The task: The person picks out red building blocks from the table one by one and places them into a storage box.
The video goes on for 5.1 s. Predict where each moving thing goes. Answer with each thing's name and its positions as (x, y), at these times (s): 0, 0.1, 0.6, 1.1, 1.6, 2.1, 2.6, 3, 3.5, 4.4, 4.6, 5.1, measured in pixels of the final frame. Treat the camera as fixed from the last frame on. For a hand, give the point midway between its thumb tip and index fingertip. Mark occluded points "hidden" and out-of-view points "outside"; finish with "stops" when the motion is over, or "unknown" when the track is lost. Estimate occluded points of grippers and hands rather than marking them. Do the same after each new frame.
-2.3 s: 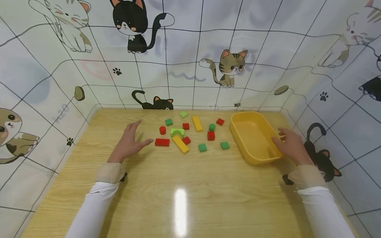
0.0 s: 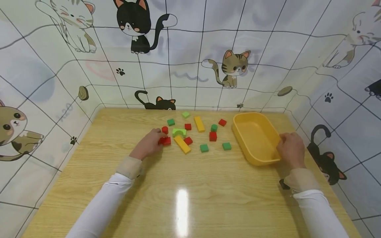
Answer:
long red rectangular block: (165, 141) (165, 139) (176, 127) (205, 112) (231, 109) (249, 114) (253, 121) (251, 127) (249, 130) (248, 132) (248, 132) (244, 130)
left hand: (167, 141) (167, 140) (178, 127) (206, 113) (232, 110) (250, 115) (252, 122) (251, 125) (250, 127) (249, 129) (250, 129) (261, 121)

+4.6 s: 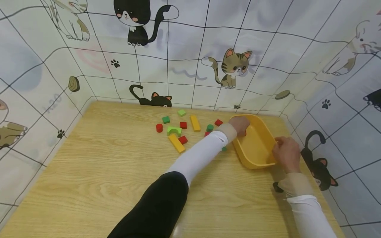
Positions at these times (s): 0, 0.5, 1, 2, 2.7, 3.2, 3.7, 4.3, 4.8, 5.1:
red cylinder block: (160, 128) (160, 128) (160, 128) (160, 128) (160, 128) (160, 128) (160, 128) (161, 127) (163, 125) (168, 120)
left hand: (247, 131) (258, 123) (239, 102) (194, 99) (171, 114) (168, 126) (166, 130) (165, 130) (168, 128) (174, 123)

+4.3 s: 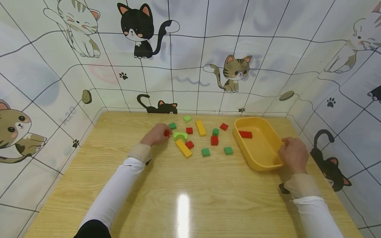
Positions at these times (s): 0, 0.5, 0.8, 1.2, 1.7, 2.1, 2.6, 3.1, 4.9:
red cylinder block: (167, 133) (170, 131) (174, 125) (190, 116) (208, 110) (224, 108) (238, 109) (252, 115) hidden
left hand: (171, 136) (174, 133) (179, 128) (195, 120) (214, 115) (229, 113) (242, 113) (255, 119) (263, 128)

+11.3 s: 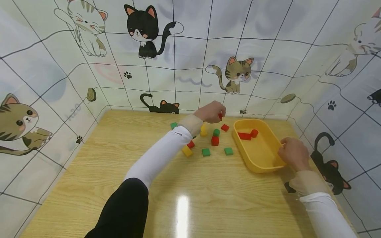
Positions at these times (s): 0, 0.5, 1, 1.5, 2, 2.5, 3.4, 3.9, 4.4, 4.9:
small red square block: (220, 116) (240, 116) (256, 122) hidden hidden hidden hidden (257, 144) stops
left hand: (223, 119) (242, 119) (259, 123) (269, 131) (271, 134) (268, 135) unknown

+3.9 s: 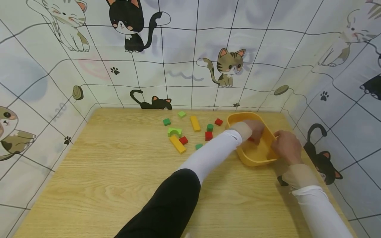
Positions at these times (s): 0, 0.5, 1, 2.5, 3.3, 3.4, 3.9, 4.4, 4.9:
left hand: (260, 141) (270, 130) (261, 115) (227, 119) (224, 123) (224, 123) (223, 121) (223, 114) (238, 113)

